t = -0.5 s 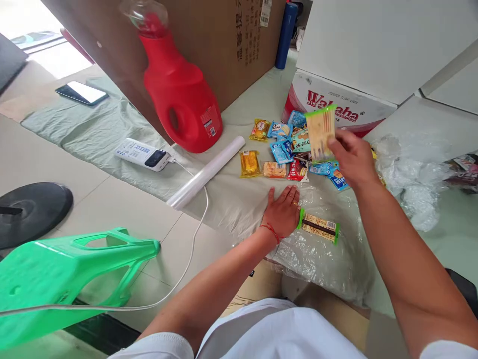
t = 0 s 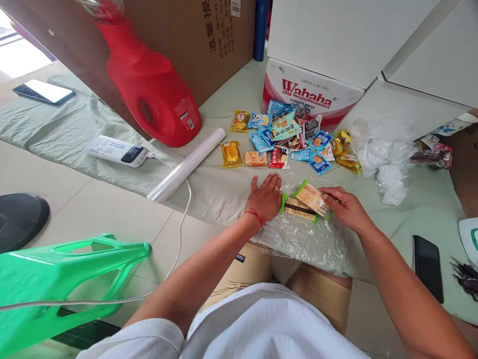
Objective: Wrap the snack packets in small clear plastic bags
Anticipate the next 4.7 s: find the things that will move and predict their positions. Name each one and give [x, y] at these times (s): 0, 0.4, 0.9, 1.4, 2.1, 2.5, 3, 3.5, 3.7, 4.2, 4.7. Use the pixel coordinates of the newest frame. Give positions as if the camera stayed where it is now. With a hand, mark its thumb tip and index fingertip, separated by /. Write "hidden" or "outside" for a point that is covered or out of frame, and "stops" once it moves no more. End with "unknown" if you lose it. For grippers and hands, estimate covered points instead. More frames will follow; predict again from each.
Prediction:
green-edged cracker packet: [313, 199] [300, 206] [298, 208] [301, 206] [301, 206] [301, 206] [301, 206] [301, 206] [295, 205] [294, 206] hidden
clear plastic bag: [302, 232] [302, 232] [302, 232] [301, 228] [292, 195] [298, 200] [308, 197] [302, 199] [292, 199] [307, 206] [321, 208]
left hand: [282, 192]/[283, 179] [282, 192]/[283, 179] [281, 191]/[282, 178] [281, 189]/[281, 177] [271, 173]/[274, 168] [308, 237]/[318, 232] [286, 200]/[288, 197] [279, 195]/[271, 176] [274, 192]/[275, 192] [289, 190]/[272, 171] [298, 205]/[302, 207]
right hand: [323, 194]/[316, 190] [302, 221]/[301, 208] [301, 219]/[298, 200] [313, 255]/[301, 250] [311, 194]/[310, 197] [309, 194]/[309, 198] [316, 176]/[316, 166] [304, 185]/[298, 185] [302, 209]/[288, 200] [299, 217]/[283, 209] [300, 228]/[293, 221]

